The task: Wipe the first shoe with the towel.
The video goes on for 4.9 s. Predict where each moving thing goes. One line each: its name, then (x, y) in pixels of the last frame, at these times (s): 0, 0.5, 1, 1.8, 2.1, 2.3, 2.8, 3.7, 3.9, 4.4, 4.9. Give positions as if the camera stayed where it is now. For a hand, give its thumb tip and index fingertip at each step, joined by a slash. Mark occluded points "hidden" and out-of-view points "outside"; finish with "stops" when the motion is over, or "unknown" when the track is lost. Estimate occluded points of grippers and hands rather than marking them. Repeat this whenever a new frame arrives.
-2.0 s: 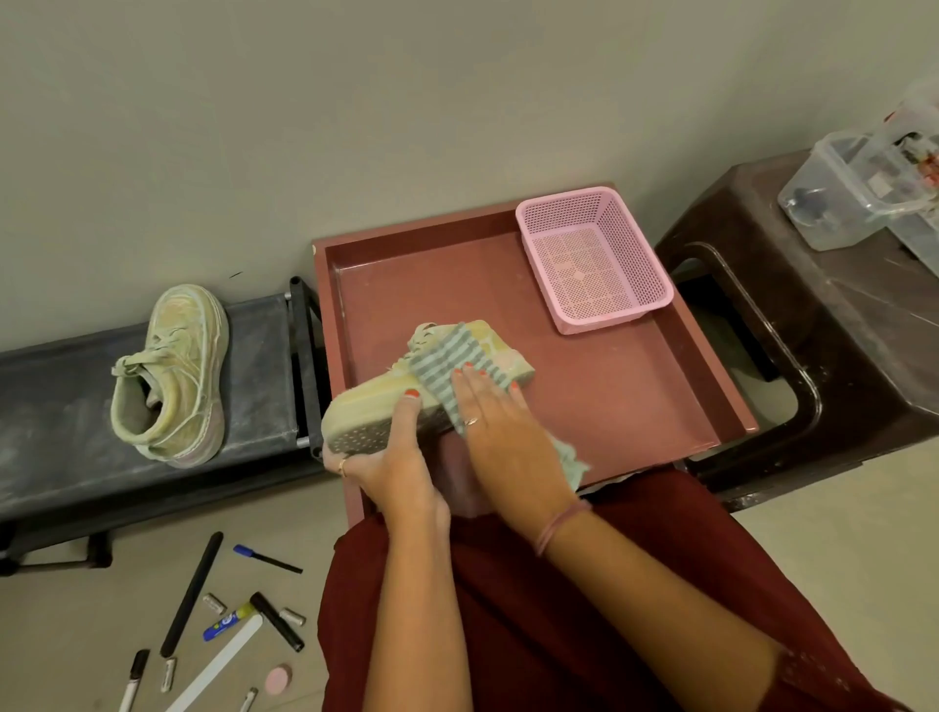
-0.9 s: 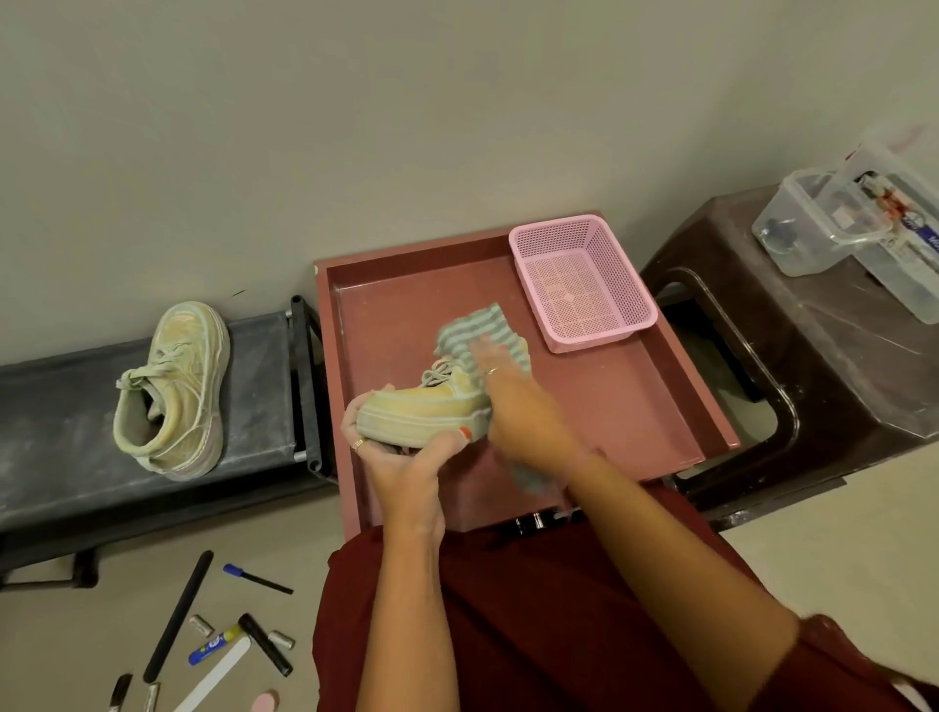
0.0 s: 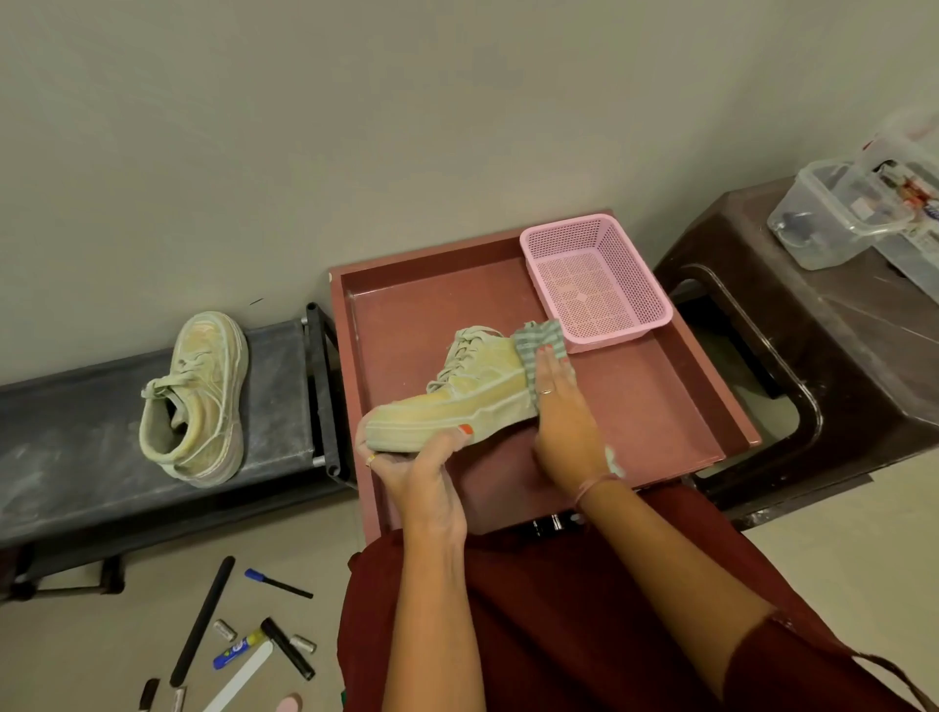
green striped towel: (543, 360) (523, 344) (558, 373) (554, 387) (512, 396) (487, 379) (439, 376) (479, 364) (467, 383) (480, 357) (476, 393)
left hand: (470, 432)/(393, 404) (473, 434)/(402, 397) (460, 432)/(388, 410) (451, 418)/(388, 412) (452, 414)/(392, 410) (457, 420)/(393, 411) (468, 435)/(395, 401) (486, 437)/(408, 397) stops
right hand: (559, 409)/(546, 348) (527, 382)/(509, 322) (566, 435)/(541, 347) (559, 425)/(545, 350) (536, 453)/(507, 382) (498, 438)/(456, 362) (461, 423)/(402, 389) (490, 377)/(466, 377) (490, 378)/(475, 387) (491, 360)/(480, 363) (469, 377)/(455, 384)

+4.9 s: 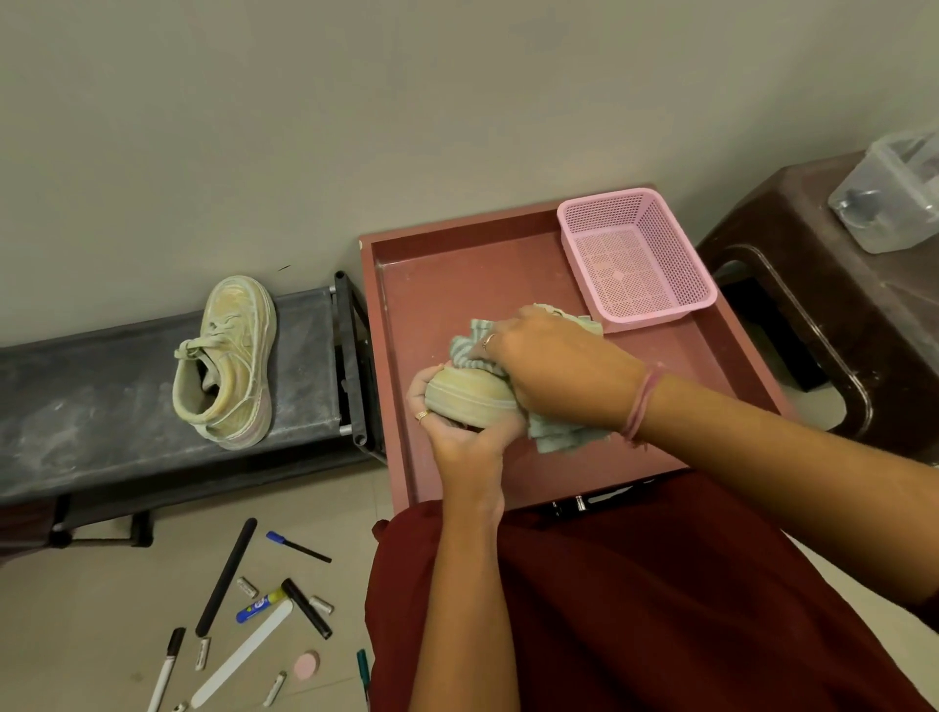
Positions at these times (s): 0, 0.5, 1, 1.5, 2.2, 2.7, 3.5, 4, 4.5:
green striped towel: (514, 367) (507, 343) (518, 330) (498, 357) (575, 338) (546, 323) (546, 370) (575, 366) (551, 337)
left hand: (526, 415)/(451, 365) (533, 413)/(454, 365) (529, 413)/(450, 364) (522, 410)/(445, 367) (523, 406)/(441, 366) (521, 403)/(439, 363) (482, 372)/(424, 378) (473, 372)/(430, 377) (473, 383)/(432, 384)
right hand: (508, 350)/(492, 357) (526, 331)/(505, 329) (524, 343)/(496, 335) (542, 439)/(494, 358) (592, 389)/(572, 328) (567, 381)/(545, 312) (558, 431)/(543, 365) (569, 424)/(558, 361) (574, 399)/(551, 342)

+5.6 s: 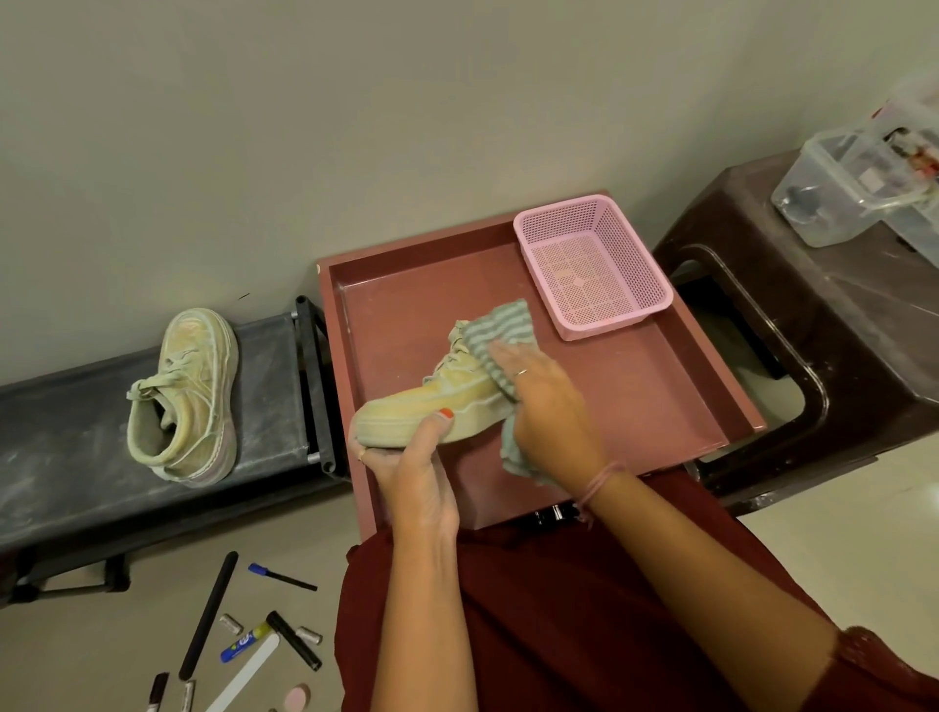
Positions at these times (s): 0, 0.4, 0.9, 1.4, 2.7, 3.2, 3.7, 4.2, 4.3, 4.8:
pale yellow sneaker: (449, 396) (452, 395) (455, 395) (456, 392) (469, 389) (503, 382) (566, 378) (547, 406) stops
green striped towel: (506, 355) (509, 339) (516, 337) (485, 368) (556, 357) (629, 438) (631, 439) (644, 452) (627, 419) (596, 407)
left hand: (449, 415)/(383, 397) (460, 416)/(387, 393) (460, 416)/(389, 390) (456, 410)/(393, 388) (440, 420)/(406, 401) (428, 423)/(430, 401) (595, 467)/(457, 342) (575, 480)/(507, 340) (577, 490)/(513, 351) (584, 486)/(514, 355)
right hand: (537, 396)/(503, 334) (554, 389)/(506, 321) (528, 356)/(489, 323) (544, 409)/(480, 344) (565, 419)/(542, 354) (615, 364)/(576, 357) (599, 390)/(628, 343) (629, 468)/(584, 353) (633, 453)/(585, 350) (605, 457)/(558, 396)

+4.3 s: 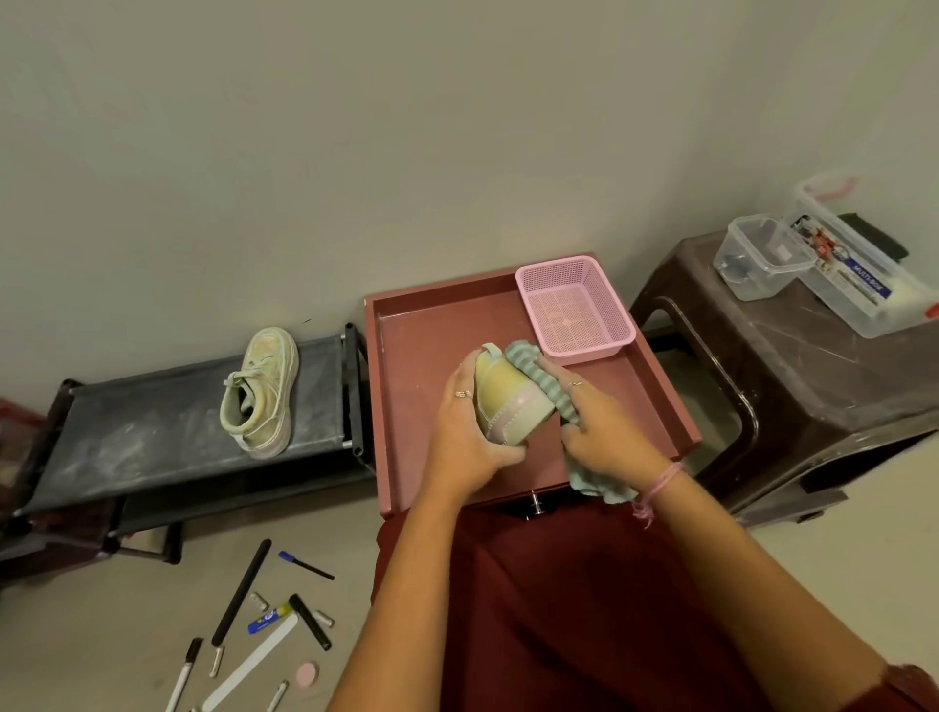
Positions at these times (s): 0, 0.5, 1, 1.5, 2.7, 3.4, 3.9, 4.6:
pale yellow sneaker: (511, 395) (508, 396) (507, 405) (528, 417) (516, 421) (506, 428) (498, 416) (494, 402)
green striped towel: (562, 404) (541, 393) (542, 413) (513, 368) (581, 415) (514, 383) (534, 421) (549, 442)
left hand: (526, 451)/(488, 353) (531, 448)/(489, 356) (522, 437)/(485, 364) (537, 474)/(505, 384) (523, 492)/(494, 395) (532, 486)/(498, 401) (520, 452)/(485, 387) (525, 465)/(455, 358)
right hand: (566, 428)/(535, 356) (547, 429)/(515, 384) (530, 463)/(502, 422) (545, 403)/(499, 361) (554, 399)/(503, 366) (521, 434)/(494, 387) (524, 481)/(504, 442) (546, 439)/(521, 364)

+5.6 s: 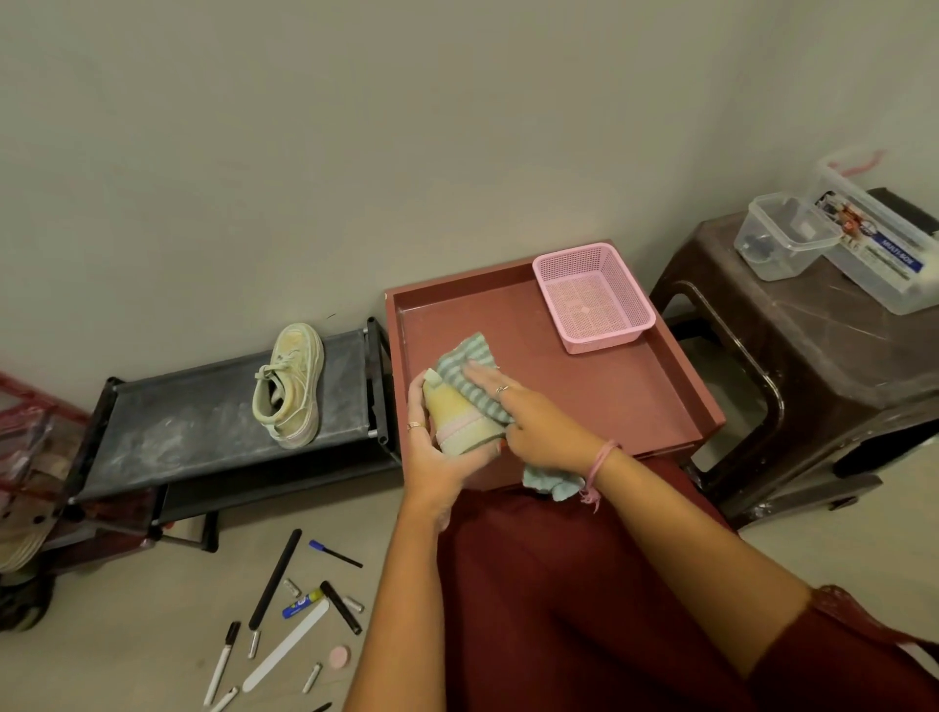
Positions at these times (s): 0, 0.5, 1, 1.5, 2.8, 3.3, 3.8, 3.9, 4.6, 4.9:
pale yellow sneaker: (462, 410) (468, 399) (449, 401) (448, 390) (454, 391) (458, 392) (469, 389) (470, 387) (505, 390) (503, 392)
green striped towel: (487, 388) (519, 394) (489, 380) (507, 367) (484, 379) (504, 372) (482, 382) (489, 375) (565, 374) (513, 348)
left hand: (511, 454)/(443, 371) (509, 439)/(435, 366) (483, 426)/(401, 383) (480, 420)/(398, 378) (486, 428)/(406, 378) (493, 423)/(418, 387) (485, 417)/(435, 394) (494, 421)/(438, 393) (521, 446)/(486, 412) (523, 442)/(486, 410)
right hand: (518, 428)/(474, 367) (538, 430)/(505, 363) (521, 435)/(481, 367) (522, 411)/(491, 353) (509, 429)/(474, 368) (523, 418)/(485, 357) (514, 419)/(483, 399) (519, 402)/(494, 381) (567, 359)/(539, 348) (518, 378)/(509, 358)

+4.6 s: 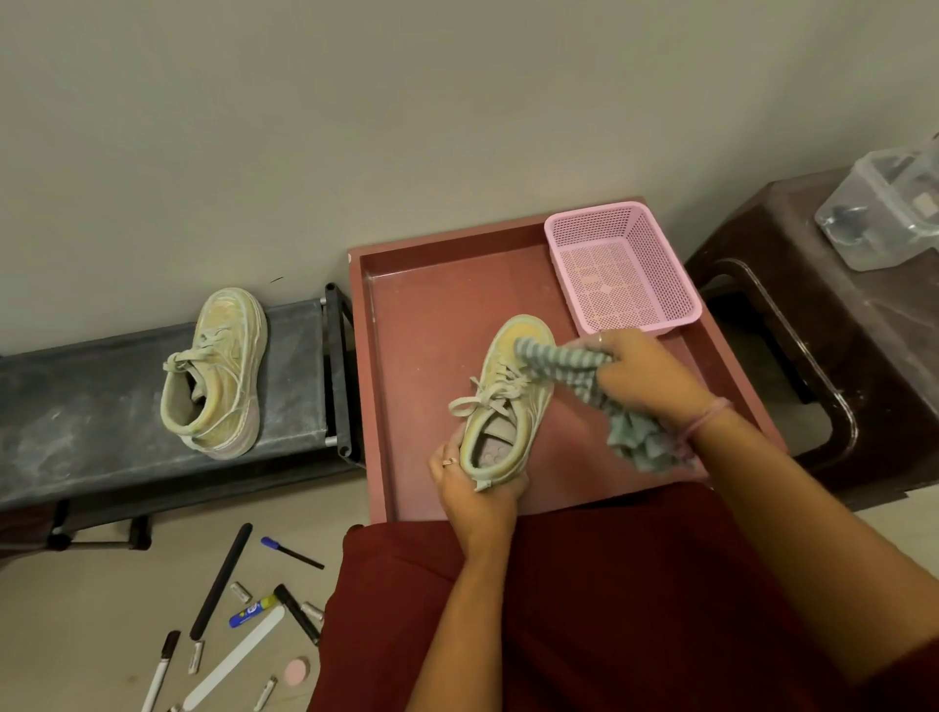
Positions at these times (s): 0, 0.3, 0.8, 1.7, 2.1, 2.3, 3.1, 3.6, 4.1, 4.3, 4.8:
green striped towel: (594, 389) (520, 342) (516, 328) (582, 401) (541, 361) (550, 444) (552, 413) (477, 325) (484, 329) (492, 300) (552, 400)
left hand: (525, 474)/(482, 428) (529, 469)/(481, 424) (532, 467)/(479, 422) (537, 458)/(477, 418) (534, 455)/(475, 419) (531, 457)/(475, 421) (540, 454)/(479, 417) (541, 454)/(478, 417) (537, 451)/(477, 419) (538, 448)/(477, 418) (536, 448)/(465, 410)
right hand: (598, 369)/(558, 350) (525, 384)/(512, 354) (526, 375)/(508, 346) (583, 373)/(551, 355) (538, 404)/(531, 353) (547, 444)/(532, 387) (546, 396)/(525, 349) (491, 349)/(456, 339) (502, 346)/(462, 343) (527, 336)/(484, 302) (548, 423)/(533, 363)

